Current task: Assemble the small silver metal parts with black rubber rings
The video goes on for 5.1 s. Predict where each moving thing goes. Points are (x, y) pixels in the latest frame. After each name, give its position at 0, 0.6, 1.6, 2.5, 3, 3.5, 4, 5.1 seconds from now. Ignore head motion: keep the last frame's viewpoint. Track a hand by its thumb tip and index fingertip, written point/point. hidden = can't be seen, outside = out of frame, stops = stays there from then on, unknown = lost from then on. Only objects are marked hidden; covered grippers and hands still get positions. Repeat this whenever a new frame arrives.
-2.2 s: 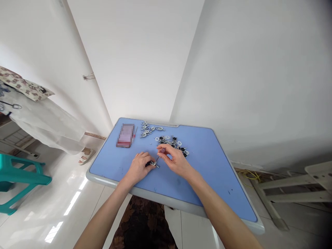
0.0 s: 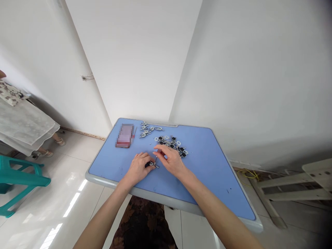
left hand: (154, 166)/(155, 163) (154, 166)/(155, 163) (154, 166)/(154, 164) (147, 155)/(148, 153) (145, 151)/(143, 156) (155, 166)/(157, 160) (155, 167)/(158, 159) (156, 167)/(157, 162)
right hand: (156, 152)/(154, 149) (154, 152)/(153, 152) (157, 153)/(150, 146) (156, 153)/(152, 148) (155, 154)/(151, 148) (155, 155)/(150, 148) (156, 154)/(150, 147) (153, 152)/(157, 155)

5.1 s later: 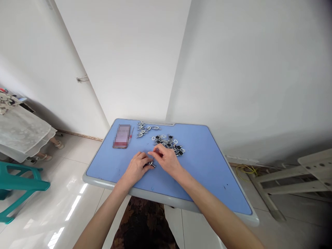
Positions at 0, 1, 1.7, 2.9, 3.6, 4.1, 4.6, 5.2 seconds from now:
small silver metal part with black ring: (150, 164) (147, 159) (148, 159) (148, 158) (151, 166) stops
small red-handled screwdriver: (155, 155) (157, 159) hidden (155, 154) (161, 156) (160, 164) (159, 161) (155, 154)
left hand: (154, 166)/(155, 161) (150, 161)/(151, 157) (150, 161)/(152, 156) (150, 162)/(153, 154) (148, 169)/(158, 161) (154, 168)/(153, 164) stops
right hand: (150, 151)/(154, 154) (150, 162)/(153, 167) (152, 158)/(156, 165) (152, 153)/(153, 160) (158, 149)/(151, 145) (159, 166)/(160, 166) (158, 163)/(160, 165) (152, 156)/(151, 156)

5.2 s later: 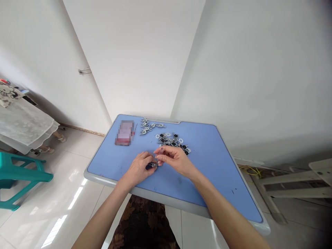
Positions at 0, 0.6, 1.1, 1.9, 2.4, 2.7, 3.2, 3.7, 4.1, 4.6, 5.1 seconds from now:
right hand: (157, 156)/(155, 156) (156, 157)/(153, 158) (157, 161)/(146, 163) (154, 158)/(153, 160) (159, 157)/(150, 152) (161, 151)/(159, 149) (159, 153)/(157, 153) (157, 154)/(155, 152) (160, 153)/(154, 149) (160, 152)/(154, 149) (161, 153)/(152, 148)

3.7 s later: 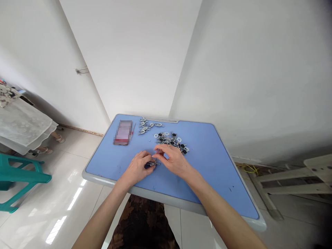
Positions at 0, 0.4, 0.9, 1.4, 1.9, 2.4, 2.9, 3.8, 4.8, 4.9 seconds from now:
right hand: (155, 154)/(153, 151) (159, 152)/(152, 149) (158, 151)/(152, 148) (159, 152)/(150, 147) (155, 151)/(153, 154) (154, 153)/(148, 149) (153, 151)/(152, 150) (156, 151)/(151, 148) stops

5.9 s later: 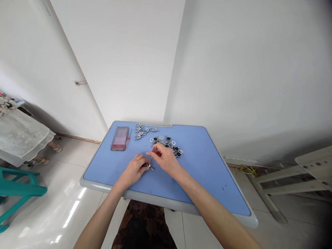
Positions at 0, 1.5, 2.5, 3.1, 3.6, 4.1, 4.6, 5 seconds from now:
small silver metal part with black ring: (147, 165) (149, 165) (149, 165) (149, 166) (147, 154) (154, 144) stops
small red-handled screwdriver: (153, 158) (153, 157) (154, 156) (153, 154) (161, 149) (164, 149) (165, 150) (162, 151)
left hand: (149, 166)/(151, 166) (152, 166)/(153, 164) (151, 166)/(153, 164) (151, 166)/(153, 165) (150, 155)/(152, 154) (155, 146)/(156, 143) stops
right hand: (148, 152)/(153, 154) (151, 151)/(151, 155) (151, 151)/(154, 155) (148, 151)/(152, 156) (160, 140)/(163, 151) (157, 147)/(161, 153) (160, 147)/(160, 152) (161, 147)/(160, 153)

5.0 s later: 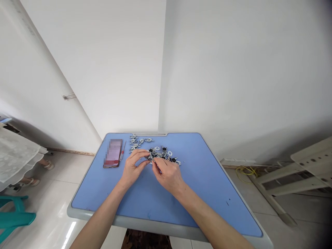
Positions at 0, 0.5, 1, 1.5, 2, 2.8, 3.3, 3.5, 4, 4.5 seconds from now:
small silver metal part with black ring: (149, 158) (150, 159) (149, 158) (148, 158) (147, 159) (148, 158) (147, 158) (150, 159) (151, 162) (153, 166)
small red-handled screwdriver: (157, 165) (158, 166) (157, 163) (158, 162) (157, 162) (157, 161) (157, 160) (165, 158) (170, 151) (164, 152)
left hand: (149, 160)/(151, 154) (148, 160)/(151, 156) (149, 160)/(152, 155) (150, 160)/(151, 156) (149, 160)/(150, 157) (149, 159)/(153, 155) (150, 161)/(153, 157) (152, 162)/(154, 158) (153, 165)/(156, 160) (156, 169)/(158, 164)
right hand: (155, 162)/(154, 168) (155, 161)/(156, 169) (155, 159)/(155, 167) (155, 158)/(155, 166) (153, 159)/(153, 165) (153, 158)/(152, 164) (152, 158)/(153, 164) (162, 154)/(160, 153) (170, 145)/(167, 147) (165, 151)/(164, 151)

